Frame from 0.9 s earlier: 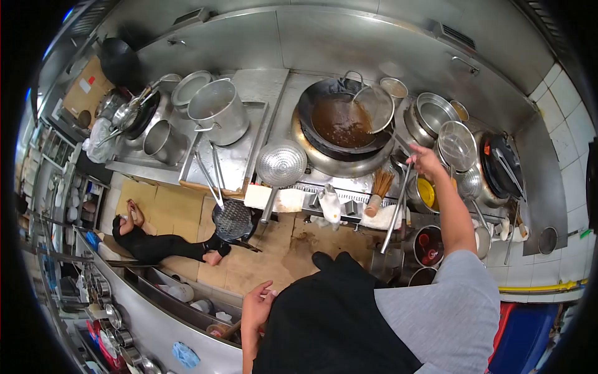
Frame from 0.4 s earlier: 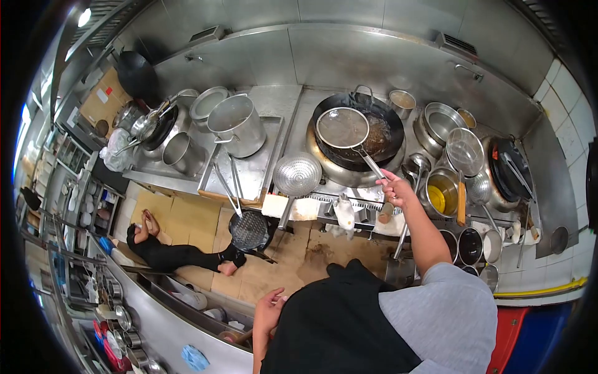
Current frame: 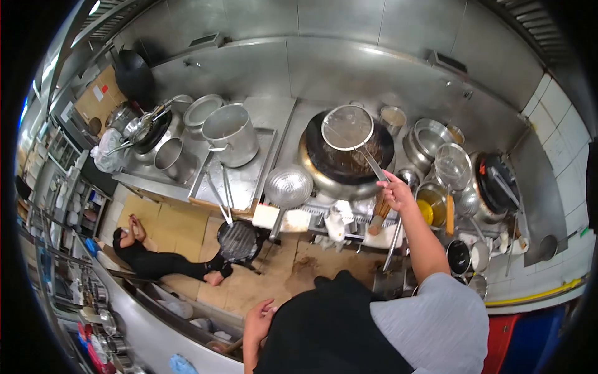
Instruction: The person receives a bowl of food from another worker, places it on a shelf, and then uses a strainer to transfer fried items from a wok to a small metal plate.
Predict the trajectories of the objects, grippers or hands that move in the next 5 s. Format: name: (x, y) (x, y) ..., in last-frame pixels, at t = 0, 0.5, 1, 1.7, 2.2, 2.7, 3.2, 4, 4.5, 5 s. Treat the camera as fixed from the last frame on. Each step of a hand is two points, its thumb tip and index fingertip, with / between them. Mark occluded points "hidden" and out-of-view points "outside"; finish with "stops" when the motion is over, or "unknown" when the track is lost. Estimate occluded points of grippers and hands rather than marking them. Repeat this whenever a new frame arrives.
fine mesh skimmer with metal handle: (348, 128) (388, 127) (339, 137) (383, 119) (355, 149) (342, 110) (413, 34) (226, 107) (213, 127) (169, 139)
left hand: (275, 309)/(273, 300) (275, 308)/(272, 300) (277, 302)/(273, 293) (284, 297)/(280, 289) (288, 295)/(283, 287) (292, 296)/(288, 288) (289, 296)/(284, 289) (267, 323)/(261, 319) (247, 354)/(241, 352) (214, 348)/(206, 348)
right hand: (386, 186)/(384, 171) (419, 173)/(417, 159) (367, 189)/(366, 176) (425, 162)/(417, 148) (400, 197)/(395, 184) (378, 165)/(375, 153) (424, 73)/(425, 68) (237, 152)/(244, 140) (222, 173)/(223, 165) (183, 172)/(182, 169)

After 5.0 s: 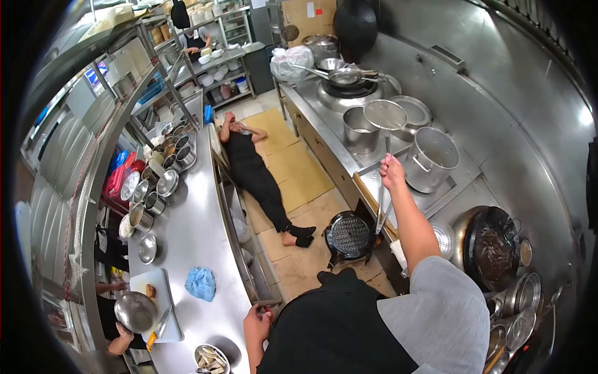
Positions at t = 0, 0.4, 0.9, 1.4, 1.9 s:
fine mesh skimmer with metal handle: (386, 115) (362, 117) stops
steel bowl of pale sliced food: (212, 360) (212, 360) (212, 360) (212, 360) (211, 340)
left hand: (269, 314)/(258, 305) (281, 307)/(268, 301) (288, 325)/(279, 325) outside (221, 355)/(222, 359)
right hand: (386, 158)/(387, 154) (379, 162)/(374, 159) (287, 278)/(279, 280) (298, 311)/(287, 305) (342, 302)/(335, 295)

